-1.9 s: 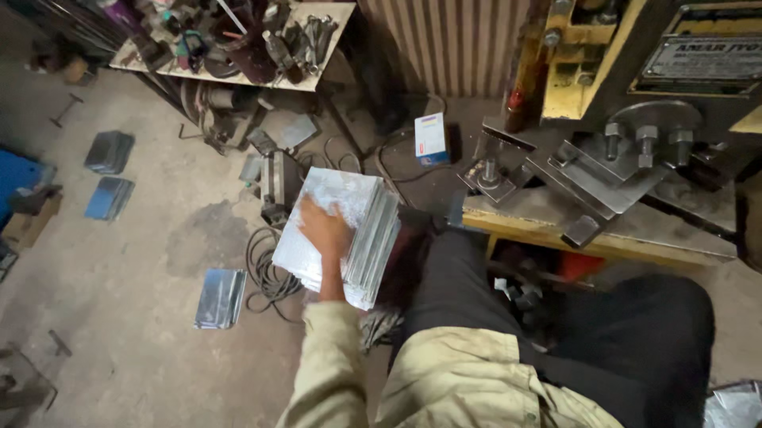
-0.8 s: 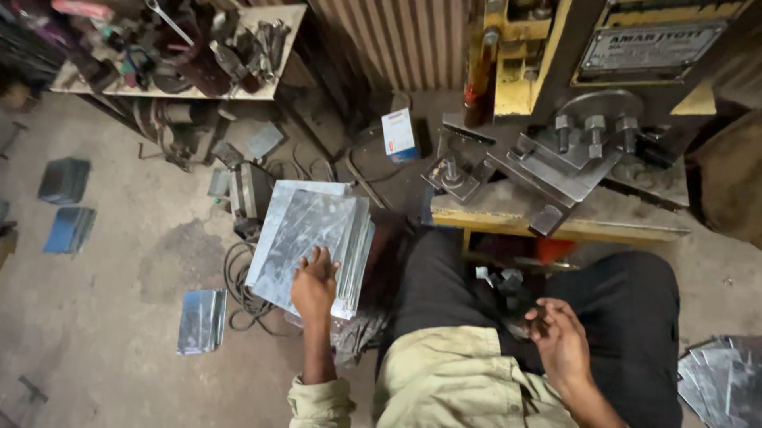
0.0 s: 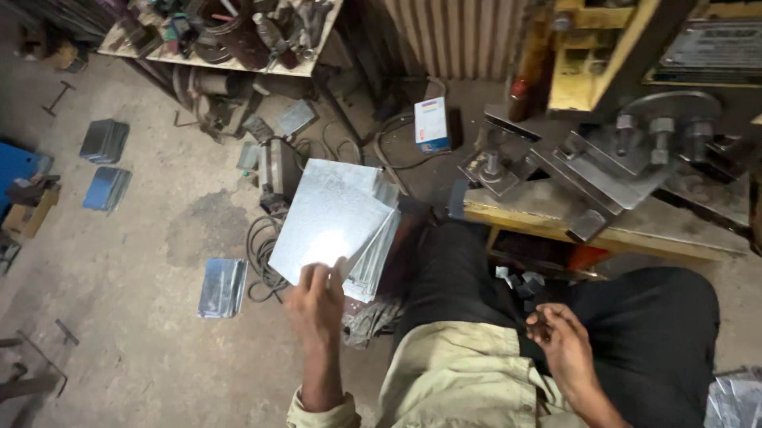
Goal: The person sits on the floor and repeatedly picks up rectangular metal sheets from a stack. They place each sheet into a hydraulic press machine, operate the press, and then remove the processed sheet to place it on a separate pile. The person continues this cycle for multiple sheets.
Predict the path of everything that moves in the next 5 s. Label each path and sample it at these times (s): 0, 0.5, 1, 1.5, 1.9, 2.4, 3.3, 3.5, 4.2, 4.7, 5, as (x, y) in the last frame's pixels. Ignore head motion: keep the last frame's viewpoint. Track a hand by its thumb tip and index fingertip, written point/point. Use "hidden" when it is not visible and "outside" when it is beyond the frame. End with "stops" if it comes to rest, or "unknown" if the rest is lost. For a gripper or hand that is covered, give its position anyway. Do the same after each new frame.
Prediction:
galvanized metal sheet: (339, 259) (567, 290) (607, 281) (629, 247) (607, 262) (585, 262) (596, 304) (621, 290) (658, 237) (583, 272) (619, 239)
left hand: (338, 263)/(331, 274) (527, 253)/(520, 255) (509, 261)/(508, 225) (546, 327)/(578, 269) (536, 293)/(563, 277) (539, 307)/(529, 274) (514, 334)/(540, 300) (471, 354)/(542, 339) (573, 271)/(614, 253) (502, 307)/(500, 290) (550, 274)/(537, 245)
right hand: (550, 312)/(541, 310) (563, 288)/(568, 264) (598, 314)/(610, 294) (617, 269)/(626, 253) (668, 294)/(618, 266) (613, 292)/(606, 275) (647, 305)/(666, 298) (605, 331)/(636, 318) (646, 251)/(656, 237) (585, 319)/(582, 303) (637, 259)/(629, 245)

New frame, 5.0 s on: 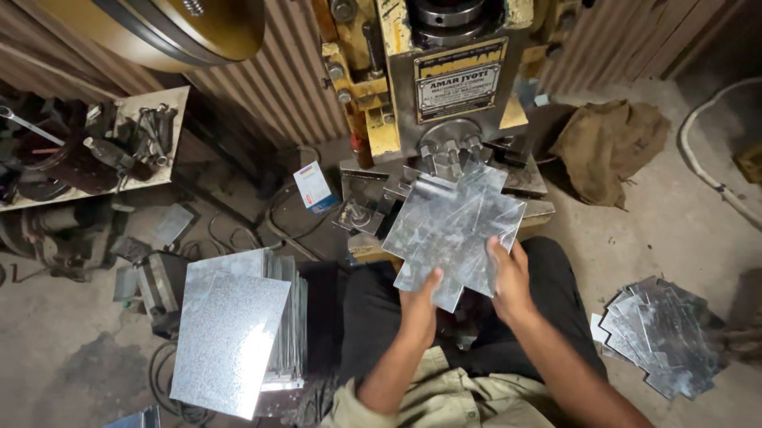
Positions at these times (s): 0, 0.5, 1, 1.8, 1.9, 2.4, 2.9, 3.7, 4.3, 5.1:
galvanized metal sheet: (455, 233) (453, 225) (592, 251) hidden hidden hidden (660, 337) stops
galvanized metal sheet: (229, 344) (229, 344) (212, 346) (195, 365) (178, 370) (374, 309) (479, 262) (450, 259) (456, 240) (442, 296)
left hand: (439, 278)/(423, 258) (441, 256)/(429, 241) (296, 317)/(259, 305) (254, 325)/(252, 330) (233, 334)/(232, 333) (335, 273)/(335, 272) (429, 284)/(429, 253) (438, 299)/(448, 276) (447, 279)/(435, 259) (441, 346)/(433, 299)
right hand: (492, 240)/(486, 231) (498, 229)/(495, 215) (628, 283)/(624, 278) outside/(292, 417) outside/(237, 424) (458, 306)/(460, 291) (498, 287)/(495, 272) (524, 265)/(485, 260) (498, 248)/(491, 237) (500, 278)/(504, 261)

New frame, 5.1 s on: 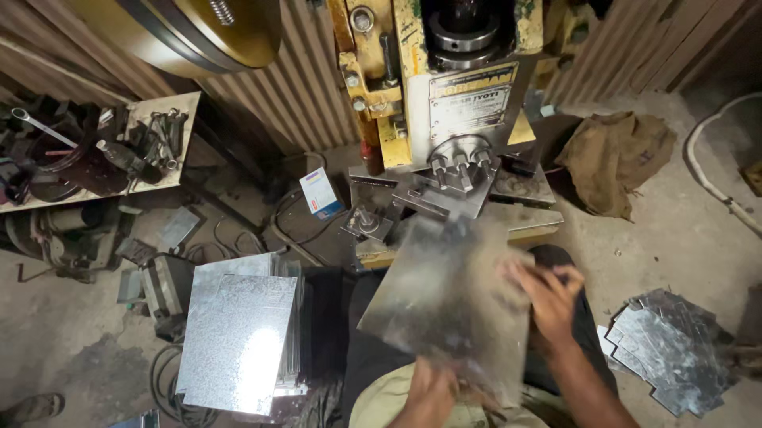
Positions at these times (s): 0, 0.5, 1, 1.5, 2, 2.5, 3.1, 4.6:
galvanized metal sheet: (452, 303) (475, 263) (474, 238) (464, 284) (465, 233) (577, 263) (684, 358) (684, 358)
galvanized metal sheet: (237, 342) (237, 342) (237, 342) (237, 342) (237, 342) (238, 347) (370, 303) (450, 303)
left hand: (449, 354)/(440, 306) (481, 403)/(489, 343) (448, 277)/(463, 255) (439, 336)/(446, 324) (444, 266)/(434, 254) (314, 310)/(280, 300) (321, 311)/(311, 302) (418, 342)/(424, 331)
right hand: (508, 285)/(512, 268) (500, 281)/(505, 264) (512, 239)/(503, 226) (494, 313)/(486, 304) (498, 242)/(487, 240) (616, 286)/(613, 286) (482, 337)/(478, 301) (488, 330)/(480, 315)

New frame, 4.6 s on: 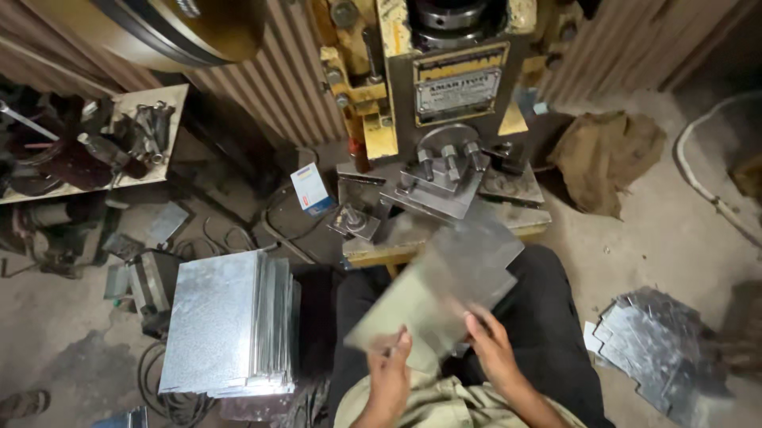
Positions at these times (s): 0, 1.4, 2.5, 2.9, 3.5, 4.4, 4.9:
galvanized metal sheet: (438, 291) (471, 264) (444, 271) (456, 226) (503, 246) (650, 342) (650, 342)
galvanized metal sheet: (213, 322) (213, 322) (213, 322) (213, 322) (213, 322) (238, 295) (350, 301)
left hand: (404, 330)/(410, 320) (437, 378)/(463, 342) (410, 319)/(413, 316) (436, 262)/(427, 246) (362, 258)/(356, 247) (296, 282)/(232, 276) (306, 312)/(299, 297)
right hand: (474, 319)/(467, 304) (498, 297)/(506, 281) (471, 305)/(467, 294) (490, 227)/(487, 214) (565, 245)/(556, 243) (515, 261)/(509, 261) (476, 313)/(467, 297)

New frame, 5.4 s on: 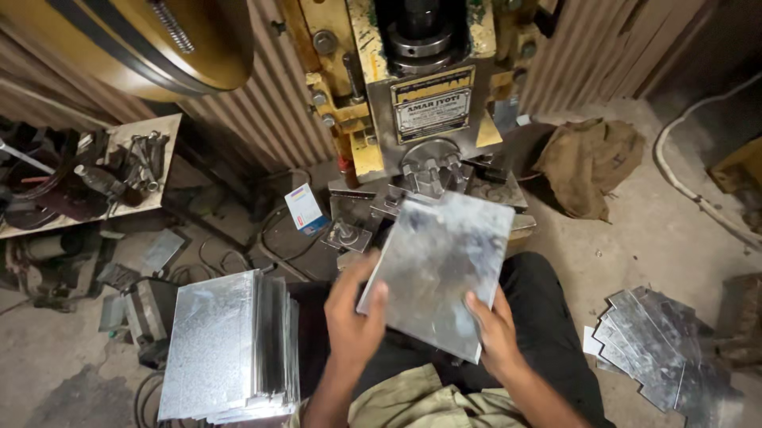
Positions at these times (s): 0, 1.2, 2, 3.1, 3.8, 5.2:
galvanized metal sheet: (441, 271) (427, 284) (430, 325) (441, 280) (429, 261) (643, 374)
galvanized metal sheet: (211, 344) (211, 344) (211, 344) (211, 344) (211, 344) (197, 365)
left hand: (381, 286)/(372, 262) (429, 335)/(409, 310) (422, 372)/(430, 330) (413, 335)/(434, 312) (421, 296)/(407, 279) (268, 348)/(229, 337)
right hand: (470, 296)/(472, 274) (475, 297)/(469, 284) (488, 306)/(502, 288) (508, 284)/(479, 273) (468, 257)/(461, 247) (511, 307)/(510, 307)

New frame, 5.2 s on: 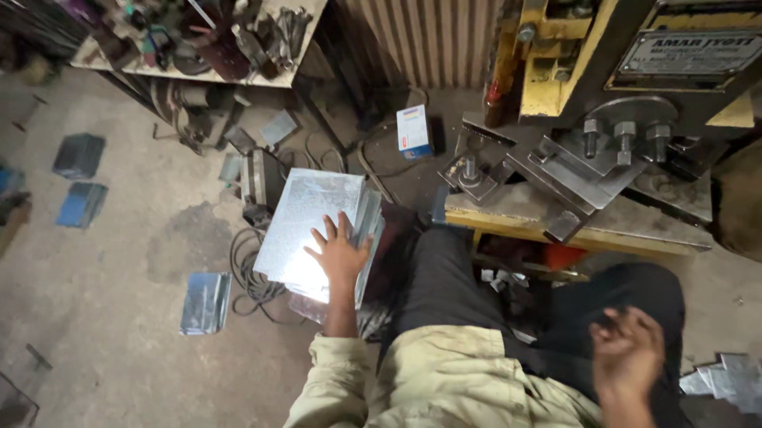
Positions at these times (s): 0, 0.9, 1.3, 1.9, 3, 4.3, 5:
galvanized metal sheet: (312, 229) (609, 281) (686, 258) (594, 297) (647, 310) (583, 270) (648, 231)
left hand: (360, 238)/(330, 213) (517, 239)/(511, 194) (570, 379)/(597, 332) (515, 313)/(514, 283) (532, 331)/(549, 291) (494, 301)/(495, 292) (557, 258)/(547, 234)
right hand: (638, 320)/(635, 318) (585, 324)/(582, 308) (604, 281)/(601, 268) (587, 313)/(575, 300) (621, 303)/(673, 283) (564, 321)/(566, 302) (637, 253)/(635, 237)

